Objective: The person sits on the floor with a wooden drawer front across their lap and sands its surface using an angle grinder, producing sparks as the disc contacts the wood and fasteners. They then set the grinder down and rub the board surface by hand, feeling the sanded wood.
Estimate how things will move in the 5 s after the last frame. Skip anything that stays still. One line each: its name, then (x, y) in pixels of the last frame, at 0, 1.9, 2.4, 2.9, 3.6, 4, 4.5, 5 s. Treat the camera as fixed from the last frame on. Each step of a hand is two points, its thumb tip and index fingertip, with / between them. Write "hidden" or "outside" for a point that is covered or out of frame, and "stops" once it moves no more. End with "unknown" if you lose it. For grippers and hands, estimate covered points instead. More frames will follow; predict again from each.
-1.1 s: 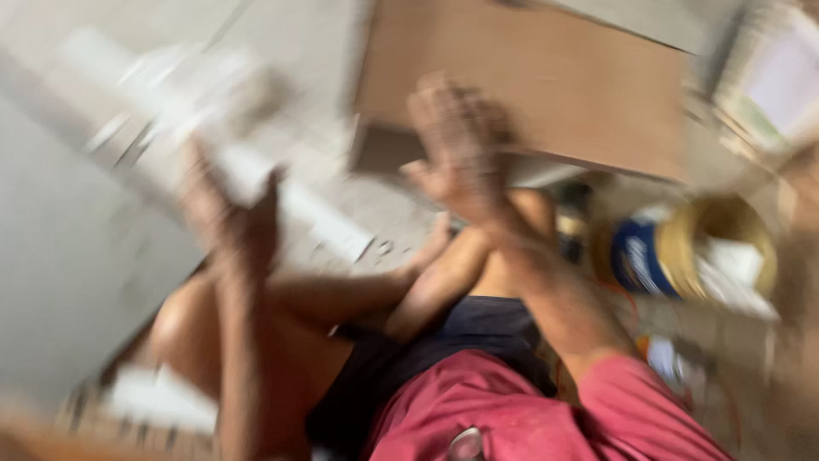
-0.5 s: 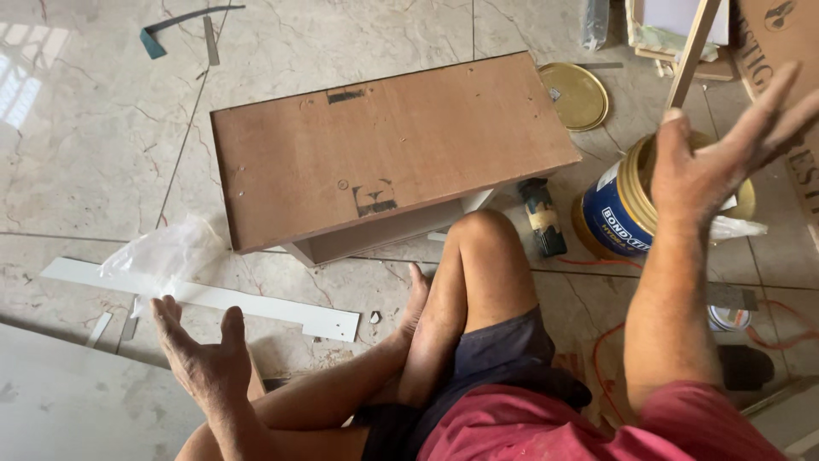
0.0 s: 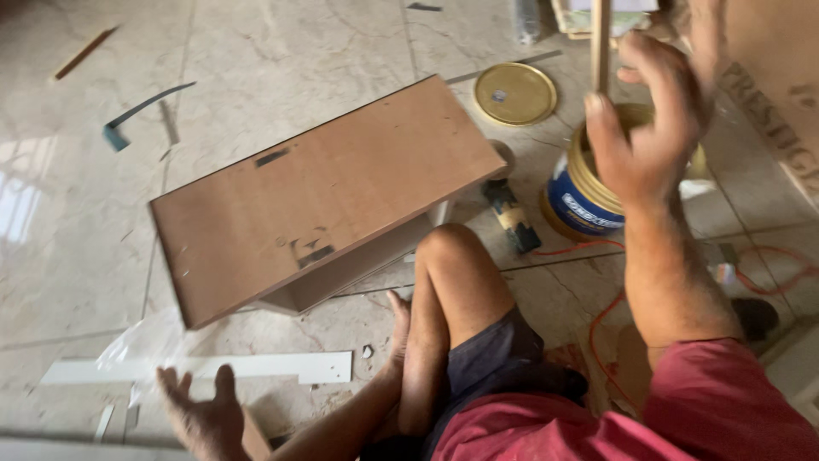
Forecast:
blue angle grinder with orange disc: (509, 213) (509, 213) (509, 213) (506, 211) (502, 208) (520, 230) (548, 246) (395, 344)
left hand: (228, 368)/(157, 368) (150, 209)/(137, 229) (190, 410)/(139, 381) (257, 425)/(246, 411) (348, 390)/(336, 383) (351, 386)/(338, 373) (526, 363)/(491, 281) outside/(334, 441)
right hand: (576, 110)/(599, 68) (477, 139)/(464, 130) unknown

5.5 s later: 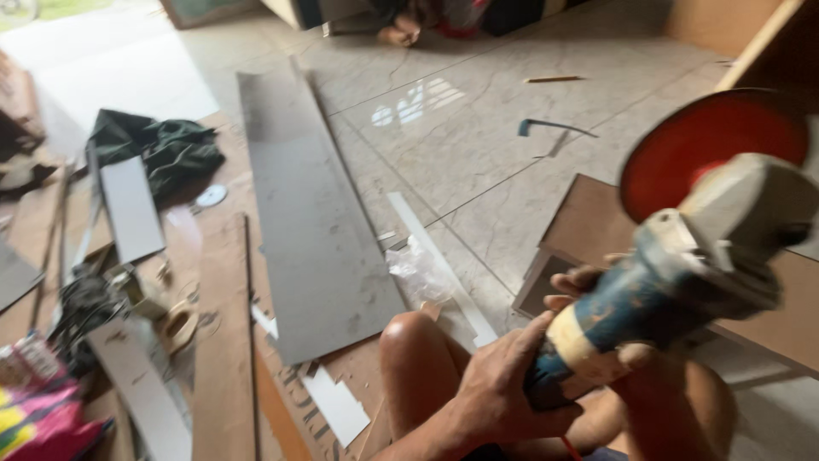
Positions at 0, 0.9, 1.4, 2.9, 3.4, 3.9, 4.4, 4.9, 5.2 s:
blue angle grinder with orange disc: (646, 301) (807, 344) outside outside outside (775, 288) (771, 308) (801, 312) (793, 313)
left hand: (568, 416)/(545, 318) (626, 419)/(599, 344) (668, 375)/(644, 335) (655, 390)/(641, 359) (647, 375)/(629, 344) (631, 357)/(605, 330) (636, 364)/(615, 338) (653, 391)/(629, 361) (657, 395)/(629, 360)
right hand: (630, 355)/(617, 260) (743, 376)/(744, 290) (776, 355)/(791, 310) (782, 355)/(798, 313) (783, 317)/(777, 274) (744, 295)/(706, 261) (755, 310)/(750, 272) (780, 334)/(768, 295) (766, 326)/(753, 286)

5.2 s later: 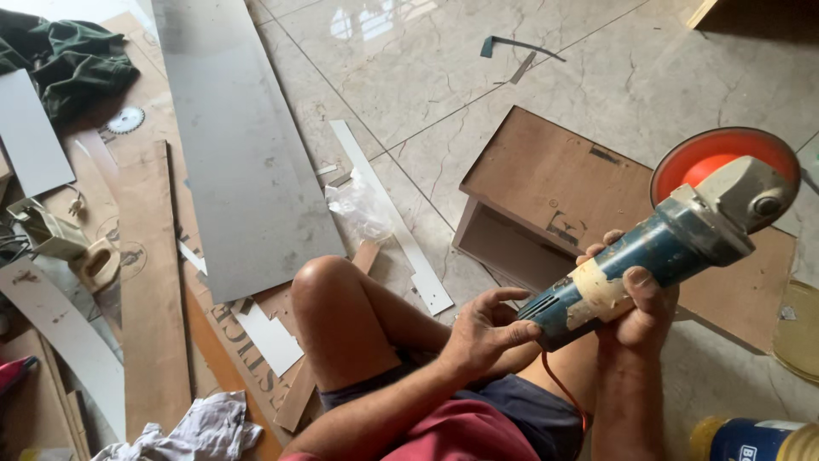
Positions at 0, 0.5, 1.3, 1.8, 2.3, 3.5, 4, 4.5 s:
blue angle grinder with orange disc: (644, 260) (586, 204) (560, 158) (565, 163) (551, 152) (592, 193) (656, 237) (609, 210)
left hand: (535, 331)/(524, 297) (584, 282)/(580, 235) (578, 199)/(568, 181) (583, 202)/(570, 190) (571, 190)/(563, 182) (601, 240)/(598, 228) (660, 289)/(644, 278) (606, 258)/(601, 247)
right hand: (632, 270)/(637, 229) (599, 199)/(562, 195) (570, 144)/(545, 160) (577, 145)/(550, 165) (561, 131)/(535, 155) (604, 175)/(565, 189) (676, 229)/(628, 235) (622, 192)/(583, 195)

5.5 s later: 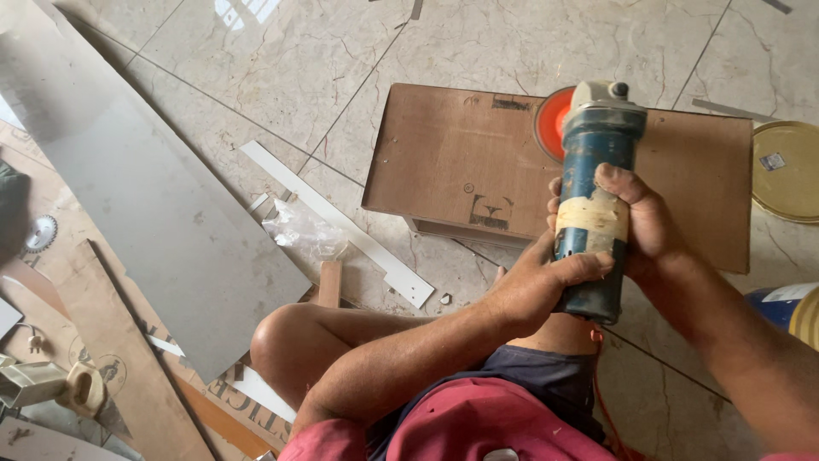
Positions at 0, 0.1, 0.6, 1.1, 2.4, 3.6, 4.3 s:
blue angle grinder with orange disc: (595, 192) (594, 192) (440, 177) (587, 198) (695, 179) (669, 191) (565, 191)
left hand: (596, 258)/(590, 238) (593, 255)/(588, 236) (456, 232)/(470, 216) (586, 261)/(585, 237) (661, 233)/(667, 235) (636, 250)/(644, 244) (553, 255)/(567, 252)
right hand: (603, 170)/(557, 183) (602, 168)/(557, 182) (436, 155)/(416, 176) (593, 175)/(547, 189) (714, 152)/(661, 161) (682, 170)/(634, 179) (565, 170)/(539, 179)

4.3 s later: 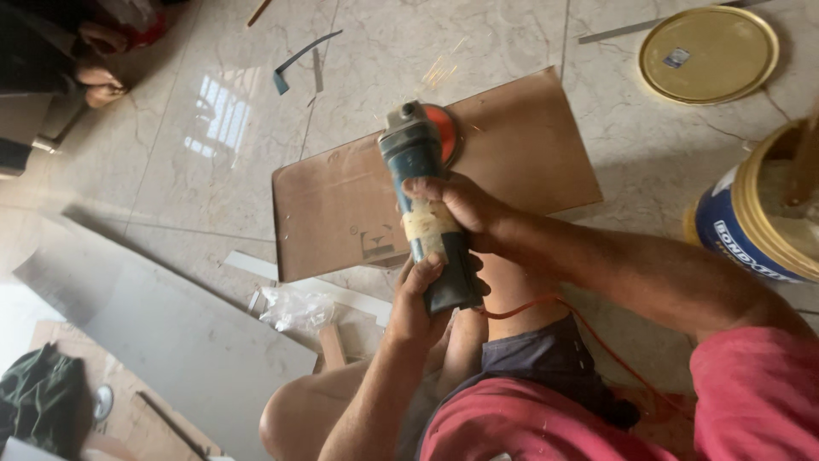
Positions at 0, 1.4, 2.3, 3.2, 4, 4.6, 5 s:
blue angle grinder with orange disc: (424, 199) (514, 181) (501, 207) (512, 208) (532, 232) (505, 201) (540, 244)
left hand: (430, 258)/(458, 245) (487, 249)/(515, 247) (463, 276)/(496, 268) (474, 280)/(504, 276) (485, 310)/(518, 288) (470, 274)/(498, 269) (489, 326)/(520, 298)
right hand: (411, 184)/(405, 197) (507, 168)/(496, 172) (487, 195)/(483, 190) (500, 201)/(492, 199) (523, 229)/(513, 212) (496, 192)/(488, 189) (533, 245)/(517, 225)

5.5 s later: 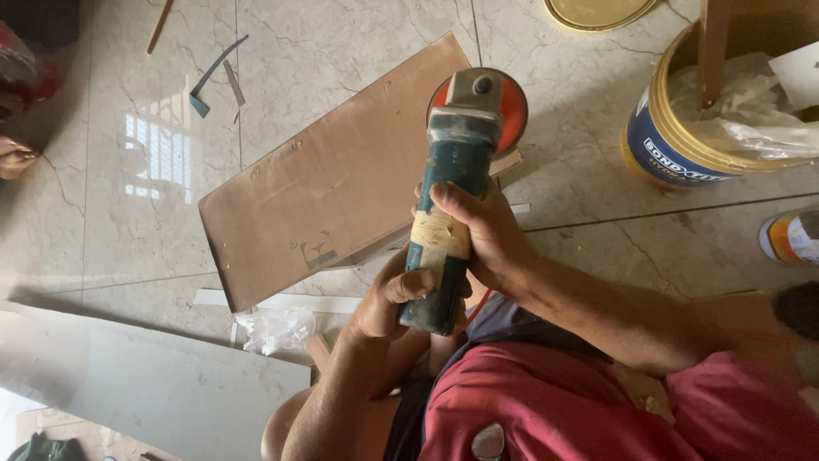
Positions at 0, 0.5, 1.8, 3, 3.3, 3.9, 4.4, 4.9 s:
blue angle grinder with orange disc: (450, 195) (438, 203) (453, 189) (259, 297) (269, 308) (280, 298) (283, 302) (283, 290)
left hand: (426, 281)/(459, 256) (414, 287)/(452, 267) (412, 267)/(448, 241) (301, 359)/(303, 297) (312, 365)/(312, 307) (325, 346)/(325, 297) (328, 348)/(327, 300) (328, 338)/(329, 291)
right hand: (440, 193)/(432, 183) (423, 205)/(417, 193) (435, 184)/(427, 177) (246, 297)/(266, 297) (254, 308)/(276, 306) unknown

